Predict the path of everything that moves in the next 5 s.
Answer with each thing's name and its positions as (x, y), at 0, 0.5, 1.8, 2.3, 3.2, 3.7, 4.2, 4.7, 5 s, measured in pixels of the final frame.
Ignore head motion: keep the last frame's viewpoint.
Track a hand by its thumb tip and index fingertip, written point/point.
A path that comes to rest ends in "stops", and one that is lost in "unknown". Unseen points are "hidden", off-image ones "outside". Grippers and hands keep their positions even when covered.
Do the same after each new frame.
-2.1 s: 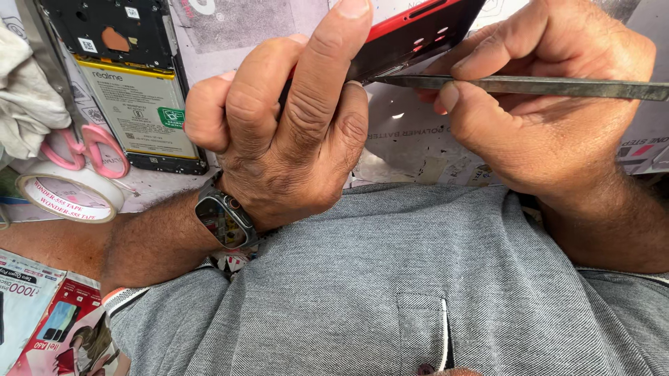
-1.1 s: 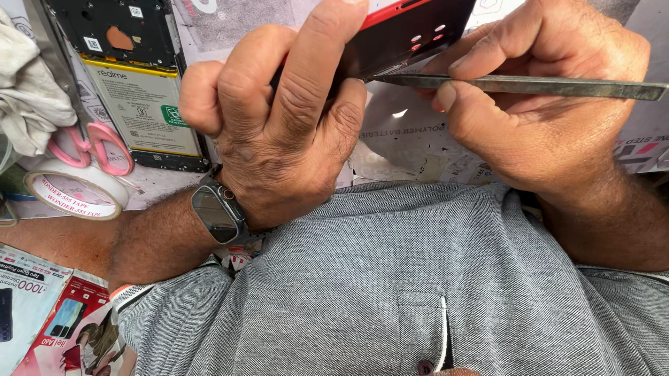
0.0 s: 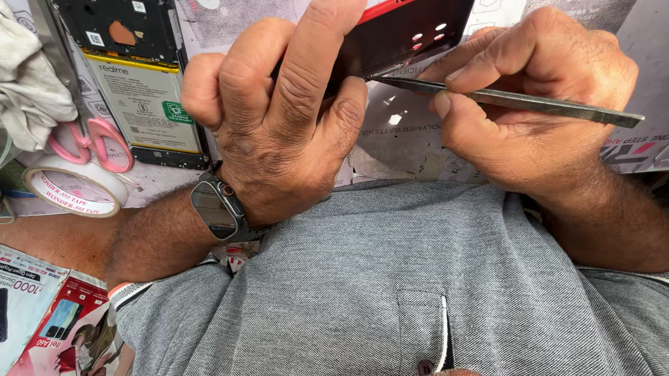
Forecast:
red phone back cover: (349, 46) (353, 36) hidden (347, 15) (342, 14) (344, 32) (348, 40) (344, 42) (348, 48)
metal tweezers: (508, 99) (509, 95) hidden hidden (581, 197) (467, 142) (451, 149) (462, 131) (466, 129)
right hand: (440, 78)/(481, 77) (450, 84)/(495, 78) unknown

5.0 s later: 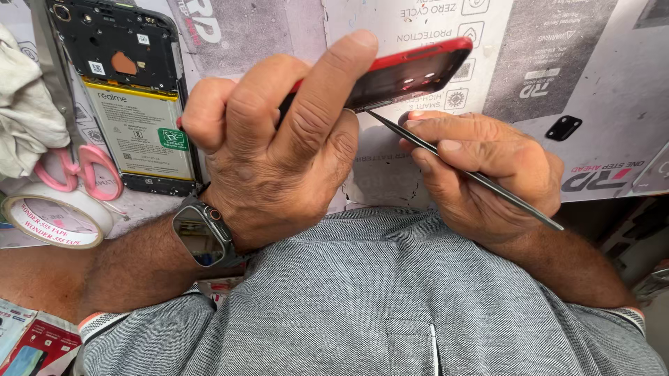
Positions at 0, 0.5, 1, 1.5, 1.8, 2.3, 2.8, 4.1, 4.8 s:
red phone back cover: (345, 92) (340, 84) (341, 89) (333, 112) (331, 110) (324, 92) (340, 101) (364, 141) (334, 147)
metal tweezers: (465, 170) (461, 167) (461, 168) (467, 176) (471, 182) (574, 148) (519, 100) (533, 126) (495, 140)
left hand: (320, 127)/(335, 92) (315, 125)/(332, 95) (316, 123)/(328, 100) (320, 131)/(348, 84) (314, 132)/(338, 78) (301, 125)/(321, 105) (312, 134)/(320, 129) (327, 220)/(368, 117) (308, 181)/(349, 81)
right hand: (416, 150)/(458, 144) (409, 144)/(446, 136) (407, 145)/(441, 143) (413, 159)/(458, 149) (422, 167)/(461, 151) (496, 108)/(524, 86) (453, 88)/(460, 76) (468, 103)/(492, 77) (487, 151)/(509, 136)

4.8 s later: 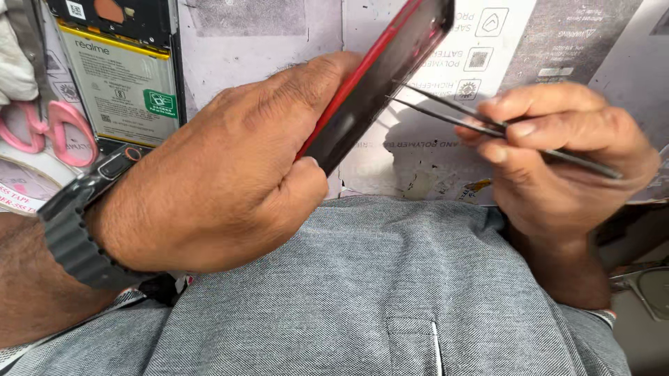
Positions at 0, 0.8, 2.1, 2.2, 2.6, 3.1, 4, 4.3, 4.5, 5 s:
red phone back cover: (343, 123) (345, 104) (340, 60) (342, 59) (349, 50) (353, 56) (368, 52) (372, 46) (372, 48) (366, 58)
metal tweezers: (506, 132) (561, 148) (565, 135) (554, 135) (564, 121) (535, 116) (528, 116) (530, 116) (530, 117) (539, 123)
left hand: (311, 159)/(366, 52) (301, 128)/(342, 24) (309, 104)/(323, 82) (310, 100)/(323, 80) (303, 90)/(333, 73) (305, 100)/(338, 79) (339, 95)/(350, 53) (348, 95)/(374, 59) (348, 93)/(378, 59) (353, 90)/(359, 59)
right hand: (497, 143)/(521, 129) (552, 151)/(645, 122) (551, 138)/(618, 125) (540, 133)/(609, 120) (547, 130)/(616, 115) (519, 125)/(583, 107) (512, 125)/(575, 108) (512, 125)/(573, 107) (513, 124)/(575, 108) (527, 135)/(593, 118)

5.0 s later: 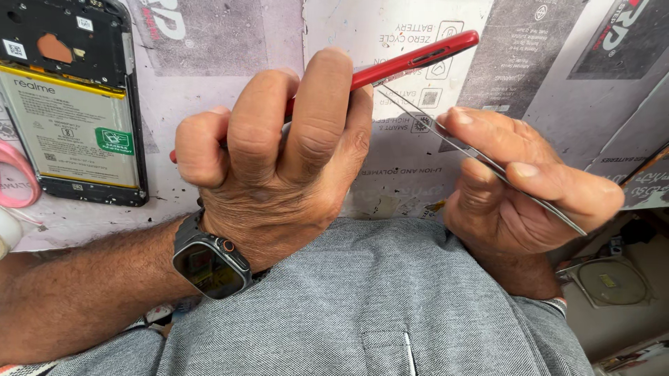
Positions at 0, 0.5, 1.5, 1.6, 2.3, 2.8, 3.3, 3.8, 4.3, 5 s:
red phone back cover: (326, 94) (330, 95) (328, 95) (328, 94) (329, 98) (328, 97) (325, 93) (323, 91) (331, 108) (330, 104)
metal tweezers: (481, 157) (495, 149) (499, 142) (497, 142) (496, 149) (492, 149) (486, 147) (494, 150) (505, 155) (502, 152)
left hand: (314, 122)/(319, 95) (316, 126)/(326, 97) (316, 127)/(329, 97) (313, 127)/(331, 97) (319, 126)/(319, 98) (314, 122)/(323, 104) (309, 121)/(317, 101) (313, 122)/(313, 97) (318, 132)/(308, 105) (318, 129)/(318, 105)
right hand: (472, 167)/(524, 154) (483, 159)/(533, 148) (488, 152)/(542, 142) (486, 152)/(539, 142) (486, 159)/(540, 148) (482, 156)/(532, 146) (475, 157)/(530, 143) (485, 159)/(537, 149) stops

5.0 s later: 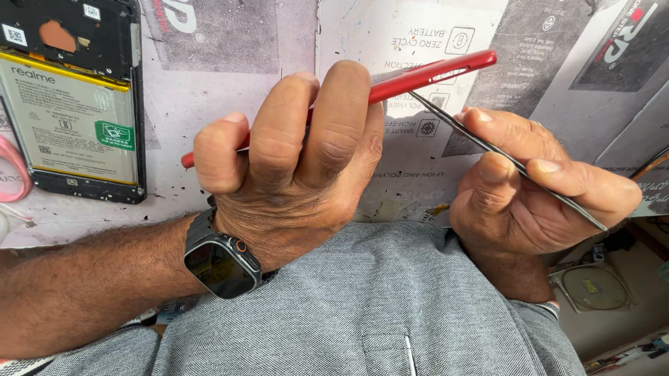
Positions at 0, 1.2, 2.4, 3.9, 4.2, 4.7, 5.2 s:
metal tweezers: (508, 159) (505, 156) (498, 160) (498, 158) (495, 161) stops
right hand: (493, 167)/(546, 159) (491, 156)/(540, 148) (482, 169)/(532, 159) (492, 166)/(540, 157) (483, 170)/(532, 164) (482, 165)/(525, 157) (481, 166)/(524, 160)

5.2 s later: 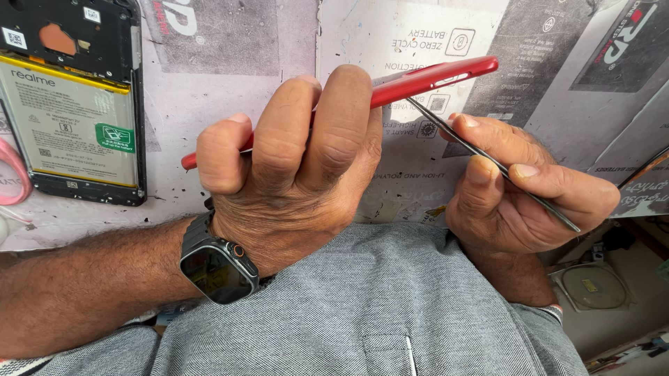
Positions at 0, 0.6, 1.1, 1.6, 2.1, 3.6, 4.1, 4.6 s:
metal tweezers: (494, 164) (494, 163) (492, 162) (482, 163) (481, 165) (464, 178) stops
left hand: (325, 133)/(323, 114) (324, 135)/(323, 116) (321, 135)/(323, 115) (323, 133)/(323, 112) (299, 133)/(305, 126) (311, 142)/(318, 89) (312, 142)/(313, 94) (314, 143)/(313, 99)
right hand: (481, 166)/(523, 160) (478, 167)/(526, 160) (483, 163)/(527, 155) (468, 165)/(516, 162) (468, 168)/(515, 160) (442, 172)/(486, 164) stops

